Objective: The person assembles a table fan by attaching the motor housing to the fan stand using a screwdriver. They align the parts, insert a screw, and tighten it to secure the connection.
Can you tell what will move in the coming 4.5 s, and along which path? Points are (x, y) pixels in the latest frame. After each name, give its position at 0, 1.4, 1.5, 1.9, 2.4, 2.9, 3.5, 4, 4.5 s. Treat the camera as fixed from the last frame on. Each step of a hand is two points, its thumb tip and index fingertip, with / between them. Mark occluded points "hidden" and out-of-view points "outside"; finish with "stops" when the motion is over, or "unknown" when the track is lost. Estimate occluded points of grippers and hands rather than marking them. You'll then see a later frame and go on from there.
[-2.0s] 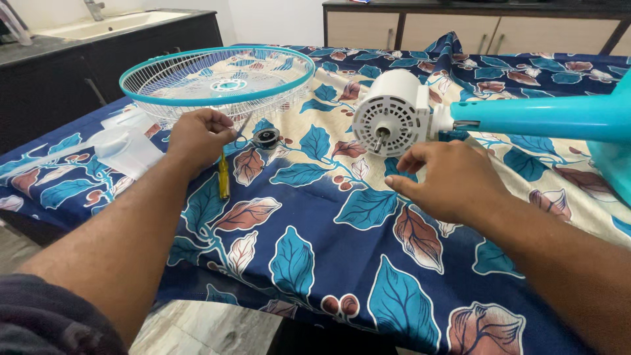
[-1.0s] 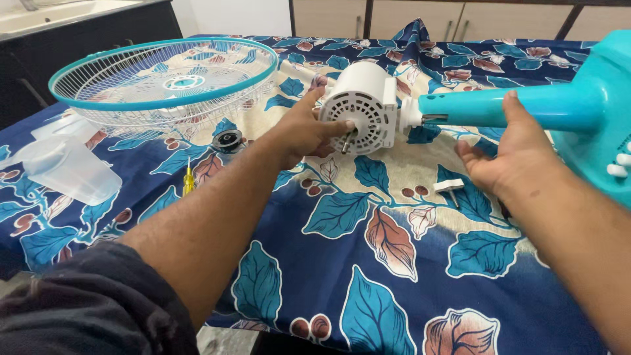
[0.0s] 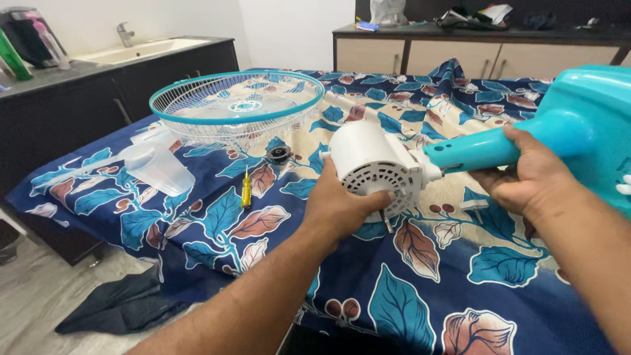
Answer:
white fan motor housing: (373, 168) (359, 192) (359, 194) stops
turquoise fan stand: (562, 136) (528, 126) stops
small metal scissors: hidden (437, 142) (437, 142) (437, 139) (433, 138) (426, 145) (422, 147) (431, 139) hidden
left hand: (392, 198)/(350, 160) (419, 192)/(388, 176) (420, 192)/(388, 176) (420, 194)/(392, 177) (419, 192)/(394, 165) (418, 192)/(395, 164) (416, 191)/(396, 168) (419, 191)/(398, 166) (430, 136)/(408, 120)
right hand: (509, 128)/(492, 140) (447, 130)/(447, 138) (446, 130)/(443, 136) (437, 123)/(441, 110) (433, 120)/(441, 107) (420, 142)/(425, 127) (416, 138)/(422, 126) (434, 122)/(441, 111) (468, 145)/(465, 145)

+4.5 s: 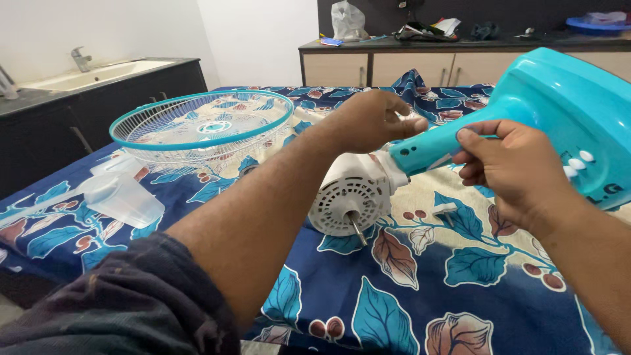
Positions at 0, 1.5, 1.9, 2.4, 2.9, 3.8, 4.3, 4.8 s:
screw with white wing knob: (445, 209) (435, 130) (420, 131) (417, 142) (420, 143) (420, 143) (417, 142) (415, 140)
left hand: (427, 128)/(403, 113) (349, 140)/(330, 125) (360, 154)/(350, 141) (359, 153)/(350, 141) stops
right hand: (465, 135)/(462, 136) (434, 136)/(448, 127) (424, 137)/(418, 123) (418, 152)/(417, 138) (422, 147)/(411, 133) (435, 159)/(449, 152) (404, 149)/(439, 168) (416, 145)/(425, 136)

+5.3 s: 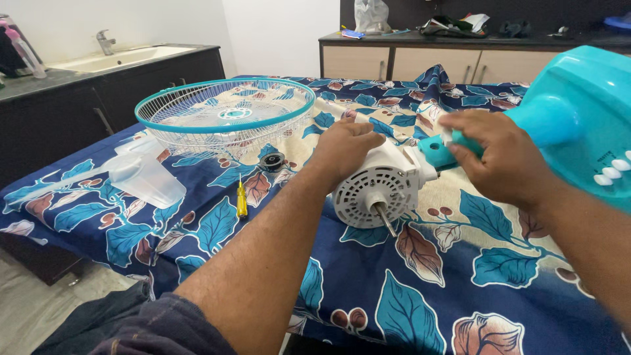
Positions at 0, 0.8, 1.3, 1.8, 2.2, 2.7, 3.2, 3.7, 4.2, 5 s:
white fan motor housing: (376, 183) (367, 179) (385, 145) (385, 159) (385, 159) (385, 158) (390, 163) stops
turquoise fan stand: (556, 118) (556, 118) (573, 111) (583, 119) (585, 118) (574, 122) stops
screw with white wing knob: (446, 132) (471, 120) (471, 120) (471, 120) (471, 120) (461, 128) (468, 122) (465, 129) stops
left hand: (381, 140)/(374, 131) (331, 153)/(335, 169) (329, 97)/(360, 139) (356, 138)/(385, 148) (357, 140)/(385, 150) (361, 133)/(382, 149) (368, 138)/(357, 160) (383, 139)/(375, 139) (370, 143)/(372, 134) (371, 145)/(372, 135)
right hand: (450, 151)/(448, 128) (500, 129)/(462, 154) (502, 108)/(473, 117) (494, 124)/(472, 134) (501, 130)/(488, 174) (459, 136)/(464, 125) (459, 128)/(477, 112) (465, 115)/(485, 140) (454, 135)/(474, 124) (452, 138)/(484, 145)

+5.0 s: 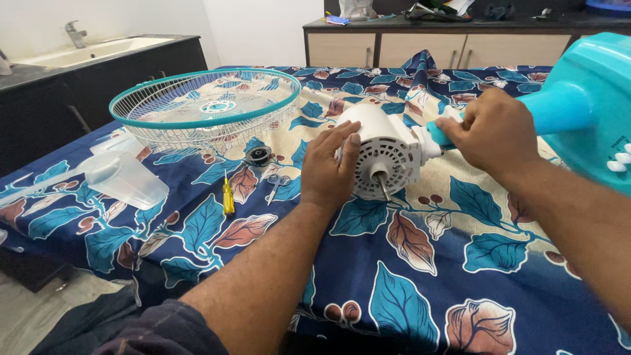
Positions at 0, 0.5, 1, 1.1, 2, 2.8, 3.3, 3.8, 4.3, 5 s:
right hand: (440, 126)/(473, 132) (458, 149)/(465, 108) (458, 150)/(481, 133) (455, 150)/(471, 100) (450, 150)/(472, 131) (449, 149)/(472, 134) (447, 154)/(470, 139) (448, 150)/(470, 119) (448, 150)/(466, 146) (446, 148)/(466, 145)

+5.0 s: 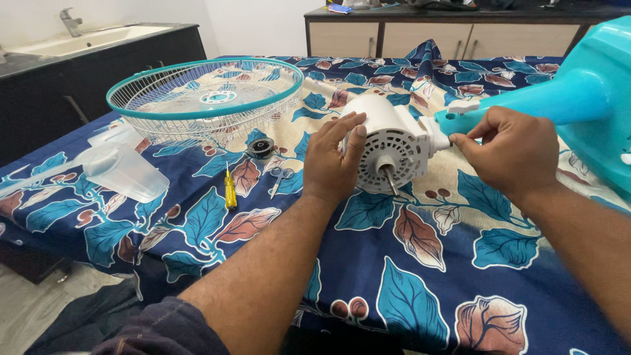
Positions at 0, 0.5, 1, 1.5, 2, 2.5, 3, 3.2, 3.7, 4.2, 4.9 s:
white fan motor housing: (386, 144) (386, 143) (386, 144) (398, 148) (367, 123) stops
left hand: (362, 128)/(363, 117) (363, 129)/(364, 117) (363, 129)/(364, 117) (406, 98)/(398, 86) (483, 125)/(469, 116) (448, 115)/(472, 105) (448, 126)/(460, 89) (454, 139)/(462, 130) (462, 134)/(470, 128) (451, 132)/(471, 98) (453, 136)/(467, 110)
right hand: (454, 140)/(474, 137) (452, 137)/(490, 115) (454, 131)/(491, 128) (489, 135)/(515, 137) (473, 165)/(513, 109) stops

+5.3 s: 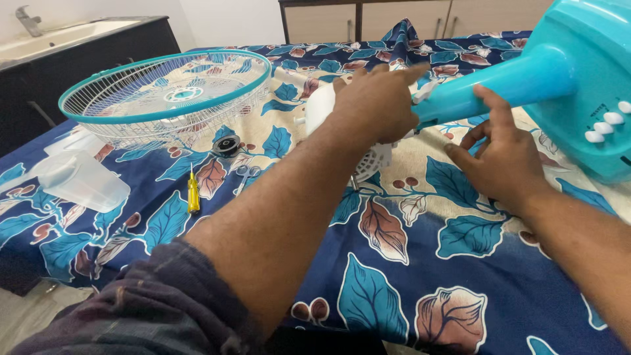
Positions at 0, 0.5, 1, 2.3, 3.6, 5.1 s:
white fan motor housing: (327, 114) (350, 132) stops
turquoise fan stand: (548, 72) (548, 72) (548, 72) (548, 72) (533, 76) (531, 80)
left hand: (407, 122)/(422, 64) (311, 108)/(309, 106) (312, 117)/(310, 121) (303, 118)/(310, 121) (300, 113)/(300, 126) (299, 115)/(299, 128)
right hand: (449, 152)/(482, 92) (421, 100)/(416, 90) (446, 70)/(437, 45) (429, 133)/(419, 81) (412, 129)/(436, 69) (415, 131)/(438, 74)

